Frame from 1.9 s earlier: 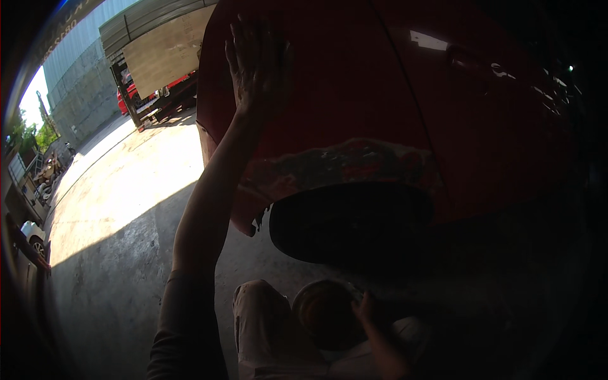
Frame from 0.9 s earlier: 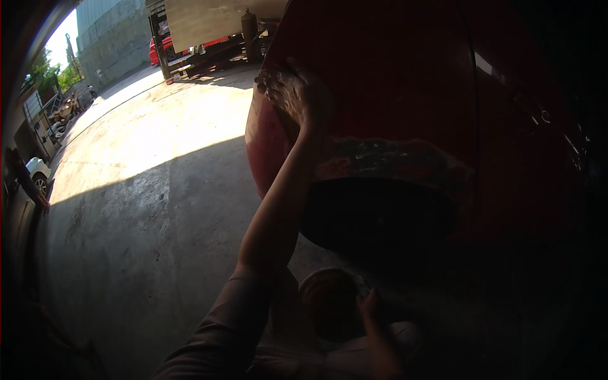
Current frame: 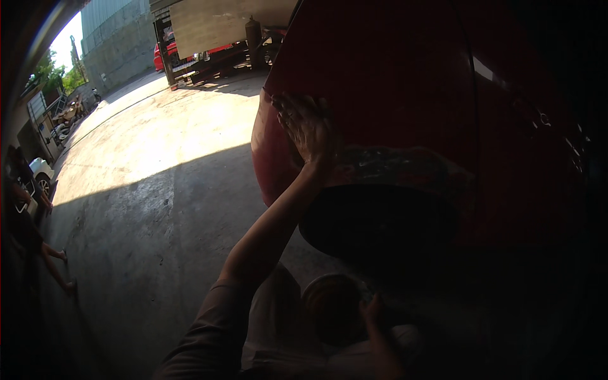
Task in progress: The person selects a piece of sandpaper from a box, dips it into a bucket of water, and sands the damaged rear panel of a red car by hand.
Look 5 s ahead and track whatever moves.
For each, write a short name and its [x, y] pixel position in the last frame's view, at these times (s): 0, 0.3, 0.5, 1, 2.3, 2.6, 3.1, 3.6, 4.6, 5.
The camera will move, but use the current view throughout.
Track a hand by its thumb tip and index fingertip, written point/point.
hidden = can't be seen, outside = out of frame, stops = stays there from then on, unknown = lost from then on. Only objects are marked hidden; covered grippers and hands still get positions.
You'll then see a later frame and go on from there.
dark olive sheet of sandpaper: [302, 114] [306, 81] [325, 75] [355, 82] [397, 132] [366, 147] [336, 166] [335, 169] [393, 170] [427, 177]
left hand: [321, 84]/[283, 78] [331, 61]/[284, 50] [358, 65]/[314, 41] [385, 87]/[365, 52] [418, 165]/[431, 134] [385, 170]/[387, 137] [350, 184]/[357, 159] [358, 187]/[369, 169] [400, 194]/[421, 178] [430, 202]/[451, 189]

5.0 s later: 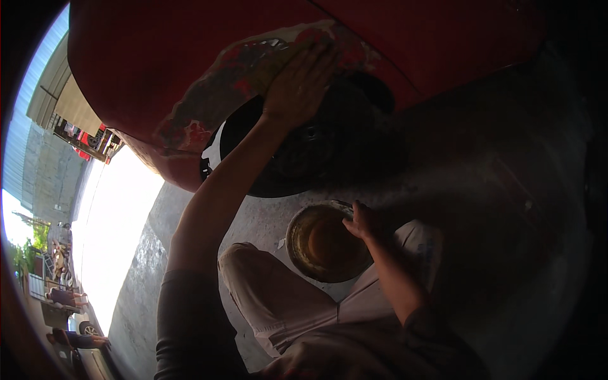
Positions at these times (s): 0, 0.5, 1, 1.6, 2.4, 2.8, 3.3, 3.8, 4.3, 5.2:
dark olive sheet of sandpaper: [293, 63] [320, 223] [332, 244] [312, 175] [207, 136] [206, 144] [211, 127] [205, 137] [265, 83] [356, 57]
left hand: [320, 83]/[330, 54] [321, 208]/[315, 196] [330, 235]/[328, 231] [318, 250]/[319, 248] [318, 244]/[319, 237] [319, 247]/[319, 239] [321, 248]/[319, 240] [322, 247]/[321, 238] [321, 249]/[319, 234] [323, 250]/[320, 239]
right hand: [344, 217]/[355, 206] [332, 221]/[334, 215] [337, 239]/[349, 231] [310, 173]/[308, 168] [211, 125]/[239, 102] [202, 132]/[228, 110] [191, 163]/[212, 136] [196, 132]/[221, 109] [252, 76]/[290, 68] [337, 46]/[352, 54]

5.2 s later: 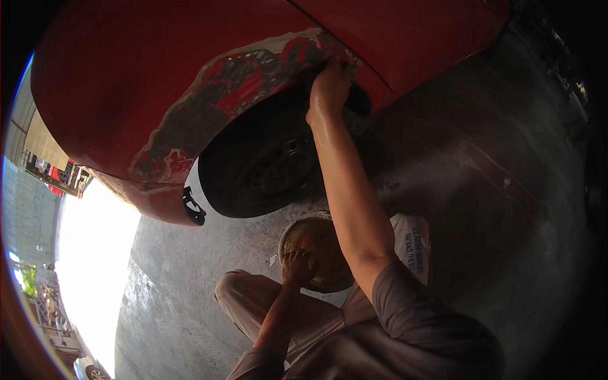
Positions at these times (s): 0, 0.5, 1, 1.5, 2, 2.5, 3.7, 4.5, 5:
dark olive sheet of sandpaper: [337, 65] [298, 72] [218, 110] [207, 132] [209, 110] [199, 129] [165, 194] [140, 190] [126, 187]
left hand: [318, 260]/[312, 250] [318, 261]/[310, 251] [318, 262]/[311, 251] [319, 262]/[314, 252] [318, 261]/[314, 251] [317, 259]/[313, 247] [323, 249]/[320, 240] [326, 247]/[323, 240] [305, 245]/[295, 231]
right hand: [320, 55]/[332, 61] [284, 72]/[320, 62] [228, 122]/[234, 82] [214, 150]/[204, 110] [216, 132]/[200, 98] [206, 156]/[172, 134] [163, 208]/[139, 189] [129, 198]/[112, 171] [118, 195]/[104, 168]

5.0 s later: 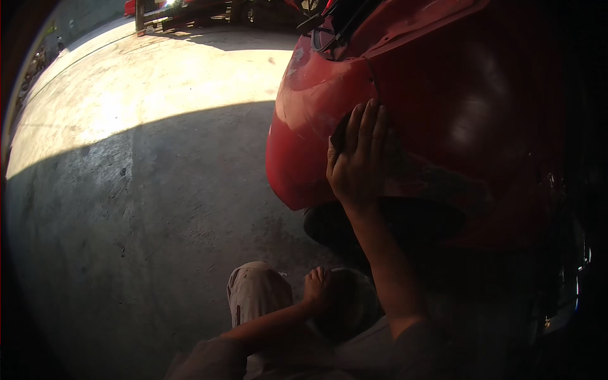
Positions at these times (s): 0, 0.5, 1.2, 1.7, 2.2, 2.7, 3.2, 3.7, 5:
dark olive sheet of sandpaper: [356, 133] [347, 81] [363, 131] [400, 99] [381, 68] [399, 65] [435, 69] [476, 30] [523, 149]
left hand: [326, 287]/[326, 271] [320, 285]/[318, 282] [311, 269]/[310, 271] [309, 263]/[306, 262] [309, 261]/[307, 262] [312, 263]/[307, 262] [315, 264]/[307, 262] [314, 265]/[308, 261] [316, 268]/[302, 262]
right hand: [331, 121]/[356, 89] [327, 95]/[351, 66] [337, 119]/[367, 89] [365, 105]/[389, 70] [350, 90]/[370, 45] [373, 76]/[388, 30] [389, 75]/[402, 28] [446, 33]/[472, 6] [517, 132]/[538, 128]

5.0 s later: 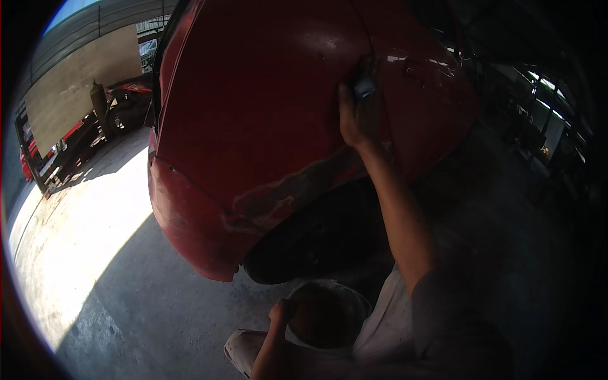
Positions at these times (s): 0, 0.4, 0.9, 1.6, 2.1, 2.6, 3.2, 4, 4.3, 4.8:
dark olive sheet of sandpaper: [362, 84] [354, 60] [325, 115] [290, 163] [295, 186] [319, 184] [319, 176] [326, 320] [311, 320] hidden
left hand: [299, 301]/[286, 304] [298, 303]/[286, 305] [299, 301]/[286, 304] [297, 300]/[286, 304] [298, 299]/[286, 303] [299, 300]/[287, 303] [292, 300]/[287, 302] [269, 304]/[268, 306] [262, 307]/[258, 305] [304, 307]/[297, 304]
right hand: [340, 79]/[366, 50] [339, 69]/[360, 38] [295, 138]/[319, 94] [270, 179]/[289, 129] [276, 202]/[293, 160] [302, 190]/[334, 161] [301, 180]/[343, 154] [315, 313]/[318, 305] [305, 315]/[305, 305] [311, 308]/[310, 297]

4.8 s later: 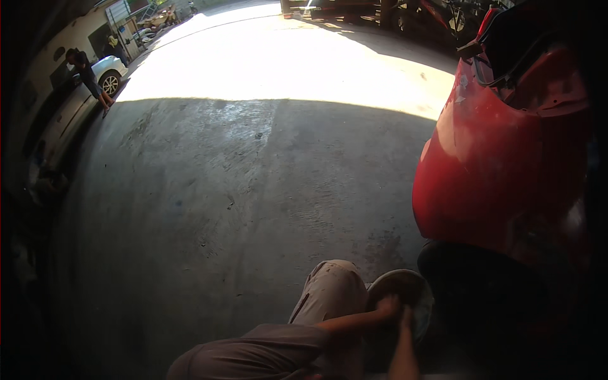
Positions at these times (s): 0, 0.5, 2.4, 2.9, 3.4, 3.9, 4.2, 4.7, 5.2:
dark olive sheet of sandpaper: hidden hidden [517, 150] [467, 177] [448, 208] [426, 208] [488, 204] [483, 222] [471, 218]
left hand: [398, 304]/[398, 296] [409, 302]/[404, 295] [530, 168]/[509, 126] [488, 178]/[471, 151] [470, 195]/[446, 169] [444, 200]/[424, 184] [492, 211]/[465, 193] [488, 228]/[464, 210] [478, 219]/[450, 211]
right hand: [396, 308]/[405, 302] [414, 311]/[424, 302] [408, 298]/[426, 288] [409, 298]/[427, 288] [410, 301]/[428, 291] [410, 300]/[427, 290] [409, 304]/[425, 293] [414, 301]/[431, 291] [410, 306]/[426, 296]

